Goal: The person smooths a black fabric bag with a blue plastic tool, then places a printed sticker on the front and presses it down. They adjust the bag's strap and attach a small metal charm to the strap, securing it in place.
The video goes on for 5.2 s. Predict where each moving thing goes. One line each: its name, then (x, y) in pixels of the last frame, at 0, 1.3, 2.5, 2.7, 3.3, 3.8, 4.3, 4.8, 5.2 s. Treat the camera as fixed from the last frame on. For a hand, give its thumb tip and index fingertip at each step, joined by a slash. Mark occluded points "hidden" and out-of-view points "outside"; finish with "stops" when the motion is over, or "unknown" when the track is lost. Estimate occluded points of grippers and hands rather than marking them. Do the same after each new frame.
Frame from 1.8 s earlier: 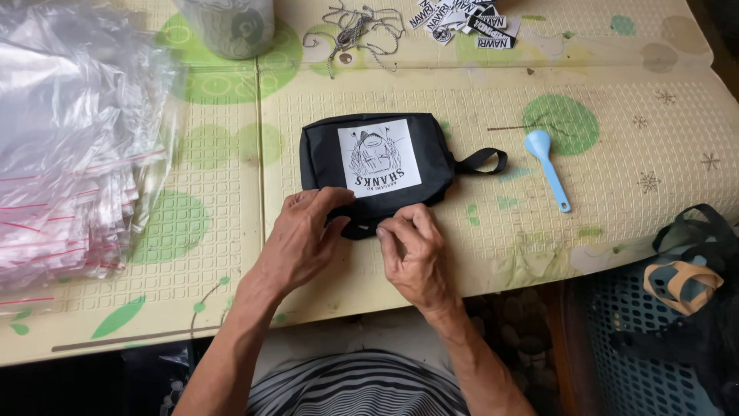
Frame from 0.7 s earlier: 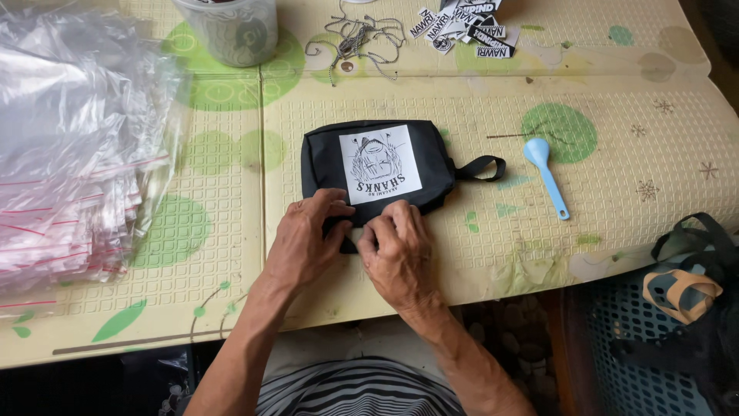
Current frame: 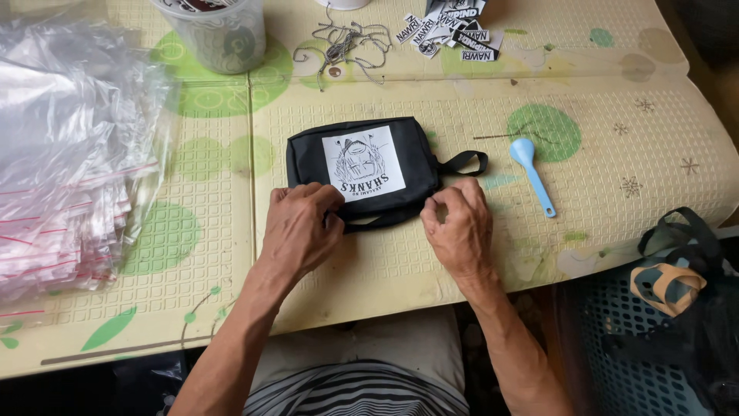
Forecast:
black zip pouch with white printed patch: (361, 173) (359, 167) (345, 164) stops
small metal ball chain: hidden hidden hidden hidden (391, 31) (360, 107) stops
left hand: (329, 220)/(338, 212) (421, 195)/(424, 195) (395, 193)/(404, 169) (395, 192)/(404, 169) (375, 120)/(378, 120) (346, 104)/(348, 90) (364, 112)/(361, 107) (365, 118)/(345, 104) (371, 117)/(353, 99)
right hand: (433, 204)/(439, 207) (435, 202)/(430, 199) (398, 24)/(394, 26) (389, 25)/(384, 26) (399, 24)/(398, 29) (364, 97)/(366, 104) (361, 97)/(360, 105) (360, 98)/(356, 113) (362, 94)/(359, 106)

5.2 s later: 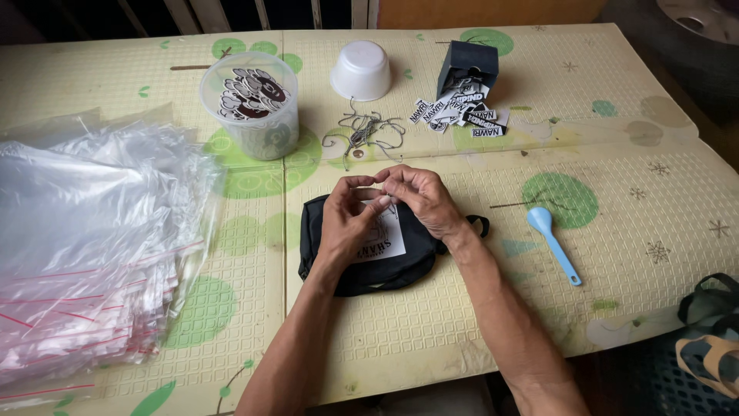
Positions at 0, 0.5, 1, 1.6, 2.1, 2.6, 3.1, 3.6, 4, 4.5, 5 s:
small metal ball chain: (381, 193) (382, 201) (367, 189) (374, 194) (371, 194) (375, 194) (372, 195) (414, 183) (460, 242) (451, 253) (421, 265)
left hand: (393, 199)/(376, 182) (379, 194)/(369, 171) (369, 189)/(359, 175) (371, 190)/(363, 183) (365, 185)/(361, 182) (370, 189)/(361, 178) (369, 191)/(357, 180) (376, 196)/(371, 184) (423, 235)/(416, 222) (420, 243)/(425, 235) (412, 240)/(417, 236)
right hand: (385, 180)/(382, 190) (376, 191)/(385, 189) (370, 201)/(375, 190) (374, 196)/(373, 188) (378, 190)/(374, 192) (380, 189)/(378, 191) (375, 192)/(373, 191) (410, 173)/(407, 178) (462, 233)/(460, 236) (459, 249)/(455, 253) (423, 281)/(424, 284)

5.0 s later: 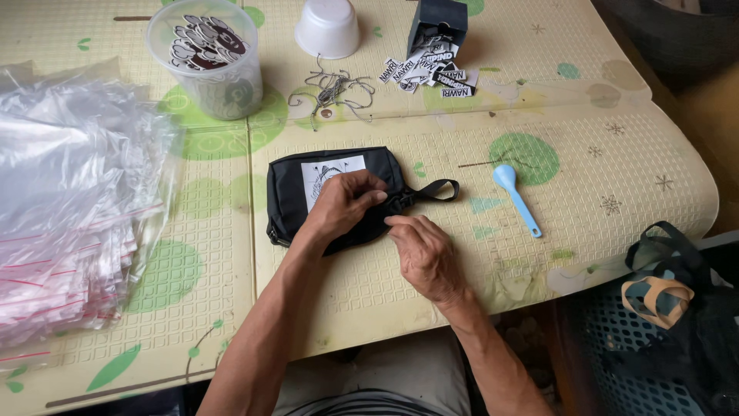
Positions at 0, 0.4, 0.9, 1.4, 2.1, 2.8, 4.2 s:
left hand: (381, 197)/(385, 192) (377, 220)/(386, 209) (378, 217)/(386, 209) (380, 214)/(383, 207) (385, 212)/(386, 211) (383, 212)/(383, 211) (377, 201)/(375, 192)
right hand: (390, 233)/(391, 237) (395, 224)/(395, 227) (391, 213)/(390, 217) (394, 210)/(392, 213) (393, 212)/(394, 214) (392, 216)/(391, 213) (386, 209)/(384, 211)

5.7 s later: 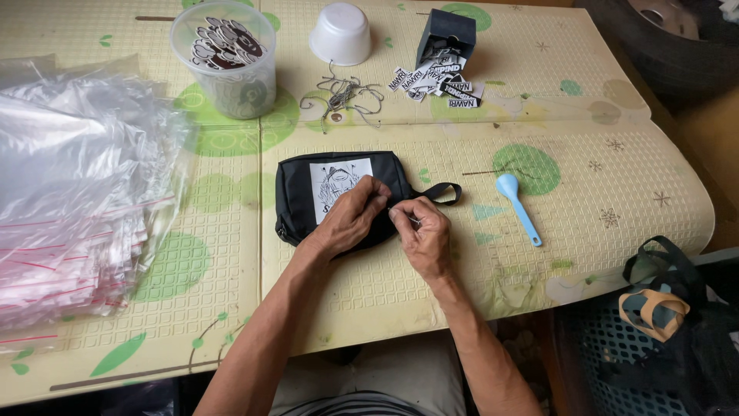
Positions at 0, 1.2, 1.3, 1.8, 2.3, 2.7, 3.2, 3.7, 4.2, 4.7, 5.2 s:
brown and white cartoon tag: hidden (233, 39) (234, 36) outside (364, 203) (371, 220) (361, 194) (368, 200) (376, 210) (379, 220) (376, 220)
left hand: (384, 197)/(387, 195) (229, 42)/(211, 35) (214, 40)/(213, 37) outside (386, 197)/(364, 184) (385, 247)/(374, 208) (374, 192)/(372, 190) (378, 200)/(382, 204) (380, 211)/(387, 208) (391, 231)/(389, 215) (380, 206)/(379, 178)

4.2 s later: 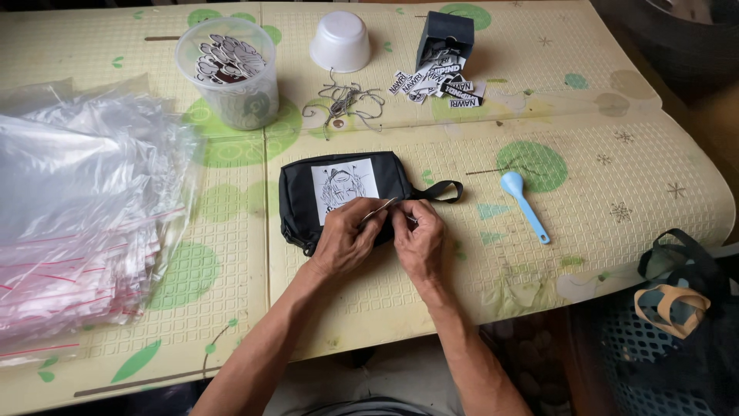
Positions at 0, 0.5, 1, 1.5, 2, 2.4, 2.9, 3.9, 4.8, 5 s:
brown and white cartoon tag: (376, 211) (381, 220) (378, 221) (387, 223) (392, 219) (386, 197) (386, 202) stops
left hand: (381, 212)/(388, 209) (392, 231)/(390, 216) (382, 207)/(379, 180) (384, 218)/(387, 204) (396, 214)/(391, 211) (403, 223)/(397, 221) (396, 233)/(398, 210) (398, 232)/(400, 219) (395, 216)/(397, 218) (394, 216)/(396, 217)
right hand: (395, 207)/(393, 212) (398, 213)/(392, 211) (397, 212)/(392, 210) (403, 214)/(394, 211) (402, 212)/(400, 208) (402, 219)/(401, 216) (397, 215)/(392, 217) (412, 226)/(406, 217) (405, 221)/(413, 212) (403, 219)/(403, 215)

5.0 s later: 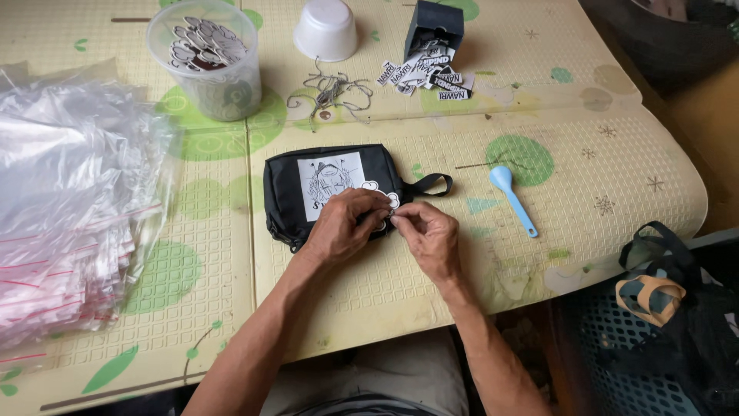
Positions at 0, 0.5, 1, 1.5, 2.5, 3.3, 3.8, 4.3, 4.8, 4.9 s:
small metal ball chain: (390, 213) (390, 213) (392, 213) (390, 214) (385, 227) (396, 217) (397, 211) (393, 209) (397, 212) (399, 212)
right hand: (395, 214)/(394, 210) (395, 217)/(402, 211) (395, 215)/(414, 214) (393, 215)/(414, 214) (386, 236)/(397, 231) (416, 219)/(409, 221) (410, 215)/(401, 208) (397, 214)/(395, 218) (402, 214)/(400, 216) (403, 214)/(400, 214)

